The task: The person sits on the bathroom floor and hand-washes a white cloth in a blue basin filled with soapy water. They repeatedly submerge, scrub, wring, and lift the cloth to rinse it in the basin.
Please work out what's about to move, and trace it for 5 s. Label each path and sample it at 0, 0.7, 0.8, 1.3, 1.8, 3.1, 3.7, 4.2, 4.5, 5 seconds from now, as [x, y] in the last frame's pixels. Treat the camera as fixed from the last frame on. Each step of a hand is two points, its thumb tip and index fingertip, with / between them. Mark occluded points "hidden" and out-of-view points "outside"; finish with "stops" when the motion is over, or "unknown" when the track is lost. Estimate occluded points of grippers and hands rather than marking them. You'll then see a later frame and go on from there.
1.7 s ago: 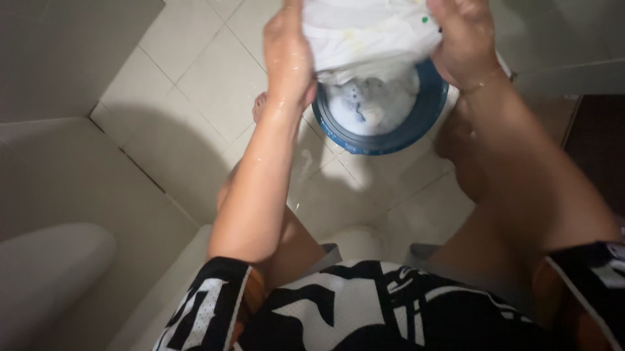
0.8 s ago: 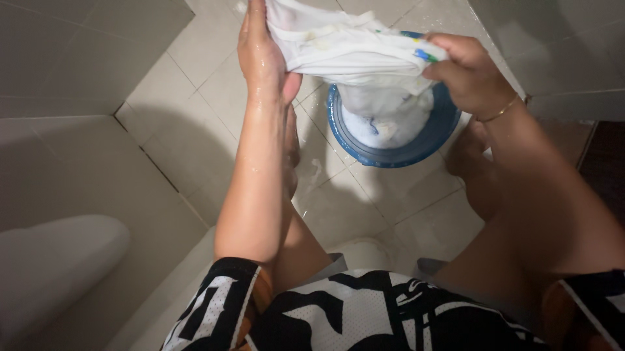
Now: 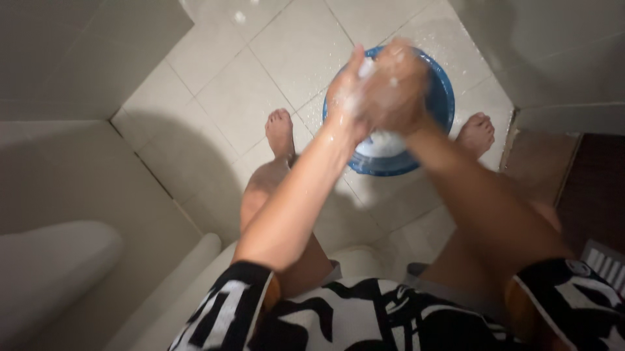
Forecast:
white cloth with colored print: [369, 73] [363, 66] [374, 64] [391, 97] [376, 75] [381, 98] [370, 108] [398, 131] [393, 125] [361, 109]
left hand: [366, 54]/[383, 67] [318, 16]/[353, 20] [330, 24]/[352, 15] [378, 48]/[396, 64] [332, 36]/[353, 52] [360, 58]/[380, 71] [313, 47]/[338, 62] [386, 91]/[396, 107] [384, 91]/[400, 99] [352, 49]/[364, 80]
right hand: [363, 92]/[374, 91] [393, 102]/[388, 74] [414, 69]/[406, 53] [390, 61]/[398, 65] [416, 37]/[409, 41] [392, 75]/[403, 78] [387, 117]/[393, 105] [397, 73]/[410, 87] [400, 68]/[407, 81] [370, 133]/[373, 112]

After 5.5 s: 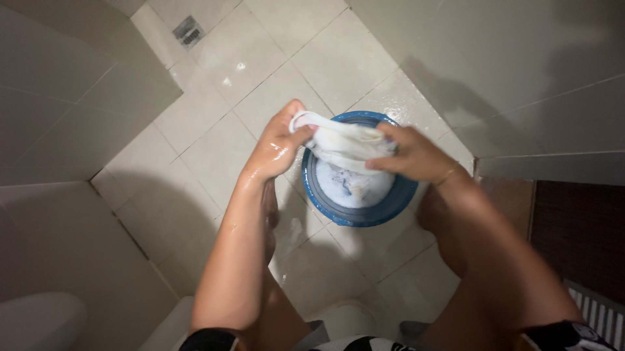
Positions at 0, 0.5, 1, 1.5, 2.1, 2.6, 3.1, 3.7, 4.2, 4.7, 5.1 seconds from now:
white cloth with colored print: [346, 143] [388, 145] [372, 156] [347, 130] [364, 139] [353, 132] [383, 119] [371, 132] [344, 134] [349, 145] [359, 117]
left hand: [316, 125]/[311, 126] [349, 117]/[358, 139] [361, 117]/[369, 143] [286, 87]/[316, 100] [351, 110]/[365, 118] [314, 102]/[342, 109] [337, 100]/[350, 102] [347, 110]/[366, 122] [314, 90]/[319, 127] [348, 90]/[348, 122] [337, 89]/[348, 119]
right hand: [371, 163]/[375, 154] [335, 174]/[344, 174] [380, 106]/[381, 110] [388, 146]/[378, 117] [356, 140]/[368, 142] [384, 129]/[384, 107] [422, 121]/[426, 105] [338, 152]/[347, 153] [358, 152]/[358, 128] [341, 142]/[357, 137] [349, 132]/[365, 140]

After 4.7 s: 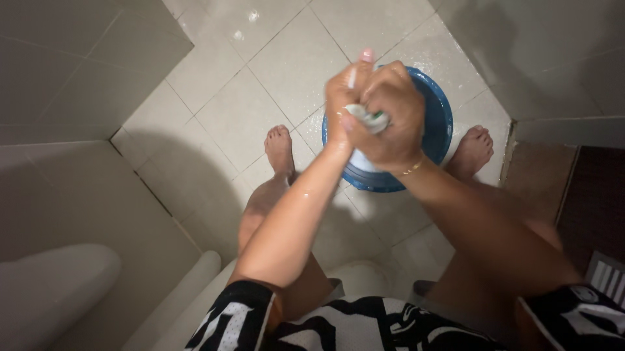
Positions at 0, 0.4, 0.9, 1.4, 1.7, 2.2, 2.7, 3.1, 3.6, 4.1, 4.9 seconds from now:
white cloth with colored print: [366, 115] [379, 84] [358, 100] [372, 83] [355, 104] [355, 86] [383, 102] [375, 95] [362, 97] [389, 90] [371, 96]
left hand: [368, 51]/[366, 90] [355, 50]/[366, 86] [362, 63]/[365, 79] [337, 65]/[344, 63] [318, 55]/[333, 55] [293, 38]/[305, 52] [370, 59]/[384, 80] [357, 64]/[380, 69] [325, 42]/[350, 73] [352, 51]/[372, 66] [339, 41]/[347, 76]
right hand: [357, 110]/[376, 105] [367, 100]/[384, 109] [375, 111]/[373, 95] [394, 95]/[397, 90] [386, 137]/[381, 118] [401, 101]/[395, 85] [375, 65]/[395, 81] [384, 54]/[394, 69] [383, 103]/[386, 81] [406, 84]/[391, 79] [393, 84]/[397, 86]

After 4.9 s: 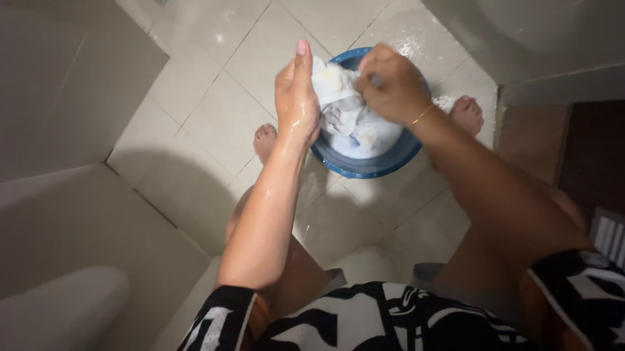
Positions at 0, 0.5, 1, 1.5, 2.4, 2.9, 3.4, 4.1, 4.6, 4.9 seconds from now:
white cloth with colored print: [339, 96] [340, 79] [336, 78] [315, 80] [316, 76] [324, 70] [319, 73] [330, 72] [321, 77] [319, 71]
left hand: [300, 44]/[313, 77] [327, 78]/[318, 62] [307, 55]/[310, 44] [315, 55]/[313, 61] unknown
right hand: [360, 82]/[364, 83] [369, 76]/[378, 70] [377, 61]/[368, 48] [328, 73]/[337, 76] [332, 57]/[336, 60] [327, 53]/[317, 43] [326, 57]/[313, 27] [331, 40]/[320, 43] [334, 48]/[325, 54] [328, 52]/[323, 51]

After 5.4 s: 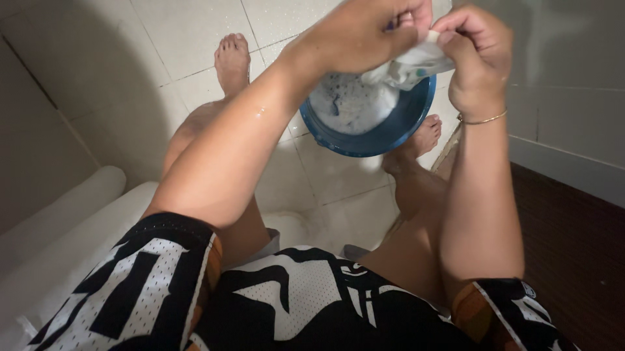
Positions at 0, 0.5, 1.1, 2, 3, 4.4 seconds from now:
white cloth with colored print: [415, 62] [416, 53] [418, 53] [416, 52] [414, 49] [435, 58]
left hand: [419, 34]/[416, 33] [424, 32]/[422, 29] [425, 33]/[418, 30] [425, 34]/[420, 28] [419, 41]/[415, 31] [440, 32]/[424, 36]
right hand: [446, 38]/[438, 40] [441, 31]/[443, 42] [449, 34]/[443, 43] [450, 37]/[442, 49] [438, 43]/[439, 59] [488, 33]/[477, 33]

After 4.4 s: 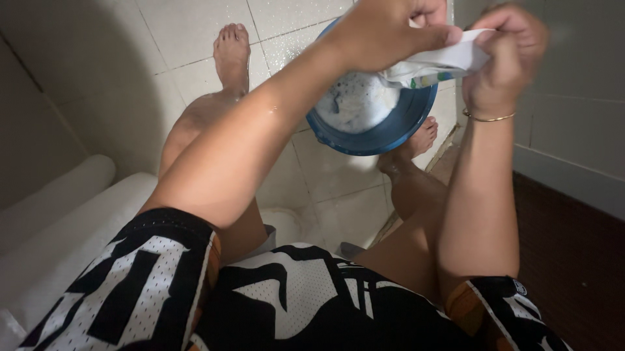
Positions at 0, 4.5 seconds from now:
left hand: [445, 34]/[430, 37] [476, 26]/[450, 46]
right hand: [491, 37]/[481, 37] [514, 17]/[519, 29]

